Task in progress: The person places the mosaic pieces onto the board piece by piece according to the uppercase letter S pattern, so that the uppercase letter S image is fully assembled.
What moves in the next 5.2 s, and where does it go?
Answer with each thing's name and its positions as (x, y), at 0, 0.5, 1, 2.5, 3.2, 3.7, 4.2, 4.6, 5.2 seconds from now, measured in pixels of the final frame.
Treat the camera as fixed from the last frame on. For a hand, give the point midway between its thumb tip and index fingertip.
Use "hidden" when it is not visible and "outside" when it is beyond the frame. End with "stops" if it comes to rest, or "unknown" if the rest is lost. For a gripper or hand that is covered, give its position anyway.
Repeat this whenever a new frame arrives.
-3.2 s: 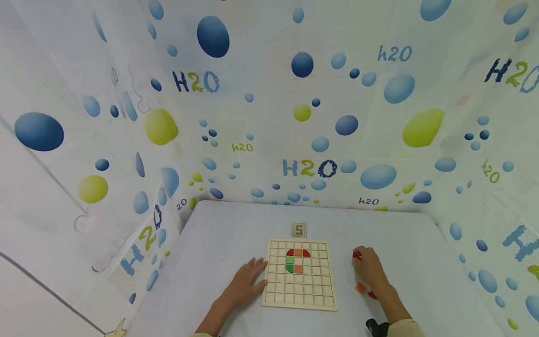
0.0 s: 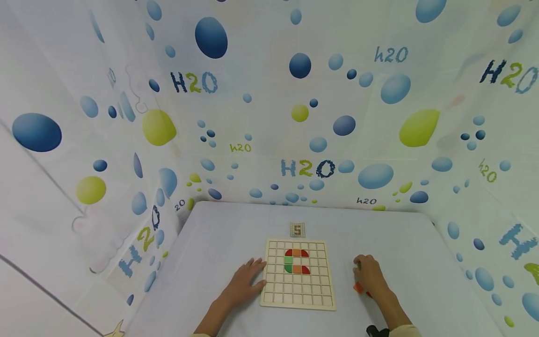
green square mosaic piece: (360, 270) (359, 270) (355, 270) (307, 277) stops
right hand: (348, 266) (351, 271) (347, 271) (298, 281) (299, 282) (306, 277) (364, 271) (367, 277) (365, 277)

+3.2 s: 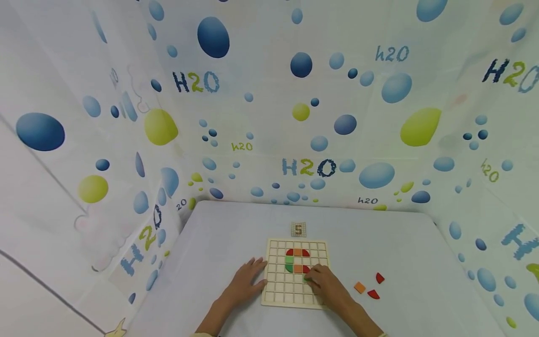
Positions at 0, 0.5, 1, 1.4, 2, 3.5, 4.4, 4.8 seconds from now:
red quarter-circle mosaic piece: (380, 278) (380, 278) (380, 278) (379, 276) (377, 276) (337, 276) (309, 286) (306, 288)
right hand: (299, 281) (307, 276) (365, 271) (368, 277) (366, 277) (327, 278) (300, 291) (300, 289)

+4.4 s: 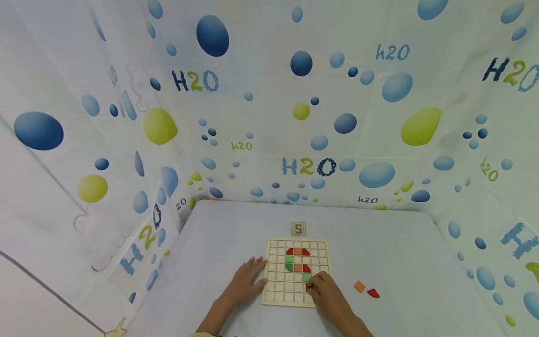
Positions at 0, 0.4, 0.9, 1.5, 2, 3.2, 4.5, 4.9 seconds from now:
orange square mosaic piece: (360, 286) (360, 286) (360, 286) (358, 283) (356, 280) (337, 277) (299, 286) (298, 286)
right hand: (300, 290) (300, 288) (300, 288) (342, 279) (345, 281) (328, 276) (290, 289) (290, 289)

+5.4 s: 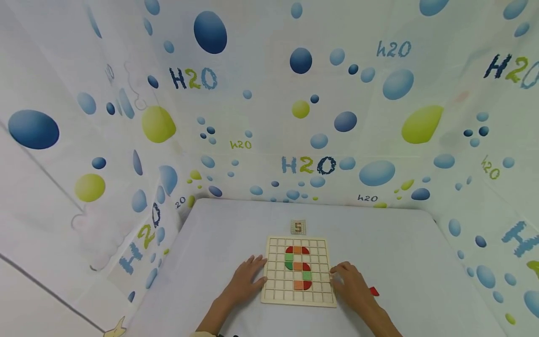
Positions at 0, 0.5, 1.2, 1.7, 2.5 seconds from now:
red quarter-circle mosaic piece: (374, 291) (372, 290) (367, 287) (350, 283) (293, 277)
right hand: (324, 278) (359, 288) (357, 291) (341, 287) (286, 280)

